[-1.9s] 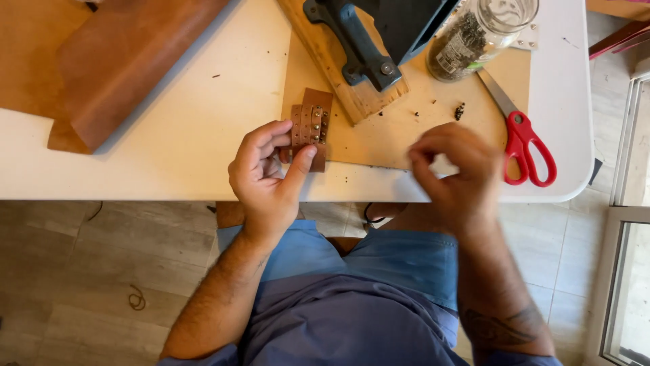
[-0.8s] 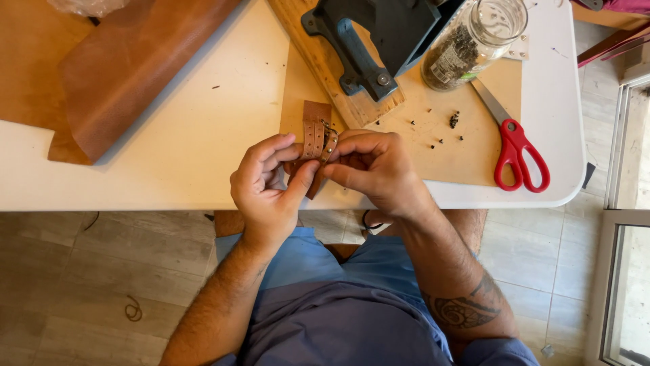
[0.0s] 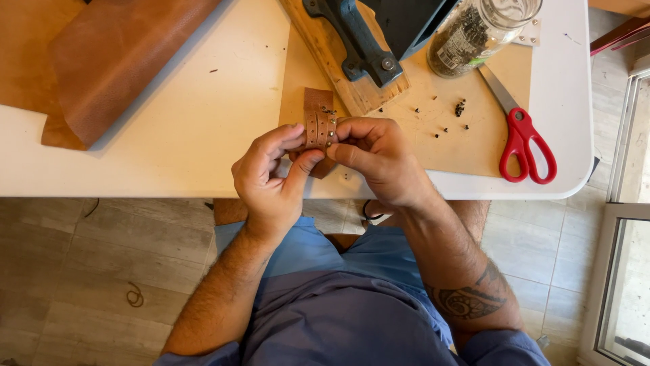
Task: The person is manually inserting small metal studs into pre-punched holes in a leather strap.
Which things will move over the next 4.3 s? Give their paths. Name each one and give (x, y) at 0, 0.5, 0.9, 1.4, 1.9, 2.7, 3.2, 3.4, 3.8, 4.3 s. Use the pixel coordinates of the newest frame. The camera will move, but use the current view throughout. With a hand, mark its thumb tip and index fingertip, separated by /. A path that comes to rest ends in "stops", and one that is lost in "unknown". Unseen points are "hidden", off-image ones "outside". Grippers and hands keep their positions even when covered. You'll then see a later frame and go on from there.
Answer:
left hand: (323, 148)/(300, 123) (324, 152)/(302, 130) (305, 142)/(278, 112) (312, 143)/(292, 115) (310, 142)/(291, 115) (309, 140)/(288, 115) (310, 141)/(287, 113) (311, 142)/(292, 116) (312, 142)/(294, 116) (315, 141)/(305, 127)
right hand: (319, 156)/(323, 157) (321, 160)/(329, 156) (393, 151)/(394, 147) (478, 118)/(478, 116) (467, 96)/(463, 96) (436, 120)/(434, 130) (324, 144)/(326, 145) (322, 144)/(326, 144) stops

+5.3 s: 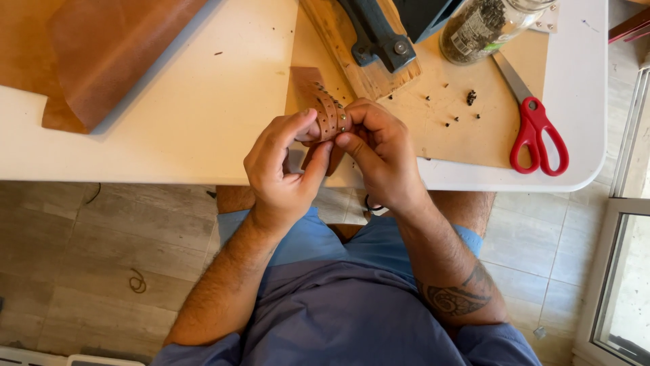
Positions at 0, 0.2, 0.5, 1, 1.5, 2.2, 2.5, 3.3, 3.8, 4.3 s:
brown perforated leather strap: (331, 120) (329, 120) (330, 121) (329, 118) (331, 119) (354, 150) (384, 182) (366, 173) (372, 172) (372, 153)
left hand: (327, 134)/(312, 108) (326, 135)/(312, 108) (323, 133)/(307, 108) (324, 133)/(308, 110) (329, 135)/(314, 114) (345, 171)/(331, 105) (369, 216)/(370, 151) (354, 186)/(350, 134) (360, 172)/(359, 141) (369, 144)/(370, 115)
right hand: (335, 135)/(338, 135) (337, 135)/(341, 135) (332, 140)/(342, 138) (333, 133)/(341, 132) (344, 128)/(349, 128) (376, 186)/(377, 173) (386, 183)/(391, 158) (491, 107)/(495, 102) (486, 104)/(480, 106) (490, 101)/(484, 99)

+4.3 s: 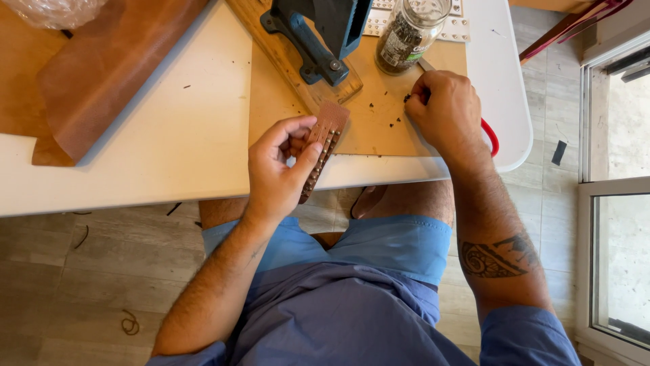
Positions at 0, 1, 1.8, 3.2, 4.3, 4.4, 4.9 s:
brown perforated leather strap: (322, 150) (320, 146) (345, 159) (321, 159) (329, 165) stops
left hand: (318, 143)/(314, 119) (315, 134)/(308, 111) (333, 151)/(339, 141) (322, 150)/(319, 137) (314, 150)/(330, 148) (315, 149)/(332, 151) (319, 150)/(334, 154)
right hand: (422, 100)/(418, 99) (349, 140)/(349, 135) (342, 159)/(346, 161) (326, 150)/(332, 150) (320, 151)/(327, 149) (323, 148)/(328, 149) (329, 149)/(329, 155)

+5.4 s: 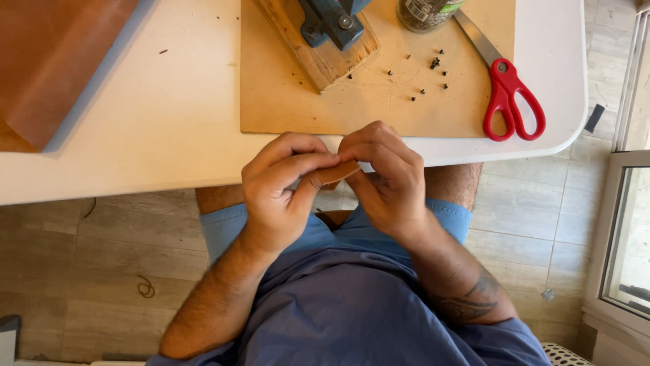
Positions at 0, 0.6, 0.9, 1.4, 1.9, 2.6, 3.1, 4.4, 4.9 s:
brown perforated leather strap: (335, 174) (300, 187) (300, 195) (317, 201) (323, 212) (330, 213) (332, 225) (341, 241) (340, 226)
left hand: (336, 157)/(341, 155) (304, 167)/(307, 175) (306, 180)/(302, 190) (324, 181)/(319, 190) (335, 194)/(331, 201) (325, 180)/(334, 198) (326, 204)/(332, 207) (340, 223)/(338, 225) (328, 210)/(337, 217)
right hand: (337, 156)/(339, 160) (440, 61)/(436, 63) (444, 64)/(443, 65) (350, 192)/(341, 190) (343, 197)/(336, 196) (338, 189)/(336, 192) (340, 199)/(337, 201) (342, 215)/(339, 216) (349, 203)/(342, 190)

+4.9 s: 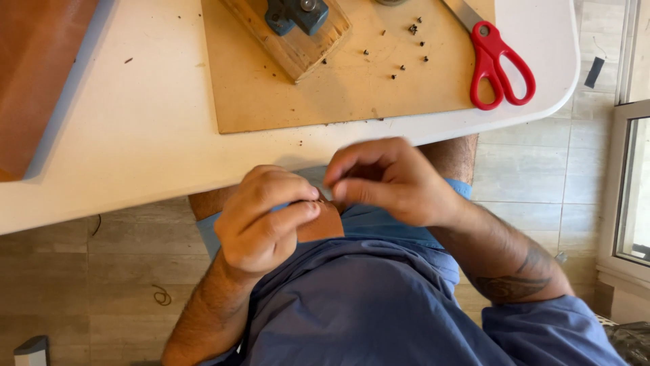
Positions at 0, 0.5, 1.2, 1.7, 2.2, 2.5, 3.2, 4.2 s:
brown perforated leather strap: (321, 222) (181, 71) (241, 95) (272, 110) (275, 117) stops
left hand: (305, 207)/(319, 212) (182, 72)/(153, 55) (229, 87)/(206, 80) (270, 108)/(256, 104) (278, 108)/(267, 111) (277, 109)/(265, 109) (282, 110)/(272, 113) (289, 123)/(270, 125)
right hand: (334, 195)/(326, 183) (431, 56)/(433, 56) (330, 124)/(337, 129) (285, 108)/(292, 105) (294, 106)/(296, 109) (299, 104)/(296, 114) (303, 106)/(311, 112) (304, 118)/(305, 123)

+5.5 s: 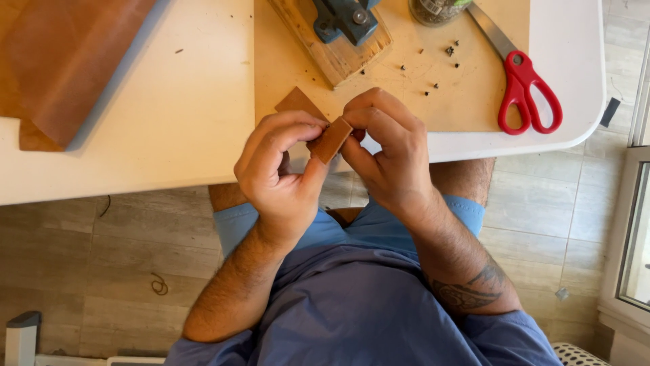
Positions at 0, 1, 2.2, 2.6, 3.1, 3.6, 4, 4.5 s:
brown perforated leather strap: (323, 132) (320, 136) (330, 153) (350, 146) (343, 98) (321, 99) (322, 95) (331, 94)
left hand: (331, 128)/(319, 132) (306, 124)/(285, 93) (341, 158)/(326, 125) (320, 103)/(331, 103) (305, 74)/(319, 77) (341, 115)/(355, 104) (378, 111)/(376, 106) (386, 125)/(389, 99)
right hand: (343, 123)/(344, 128) (337, 120)/(332, 125) (338, 138)/(341, 150) (367, 140)/(369, 137) (384, 92)/(382, 87) (395, 123)/(392, 121) (410, 129)/(406, 129) (422, 142)/(421, 134)

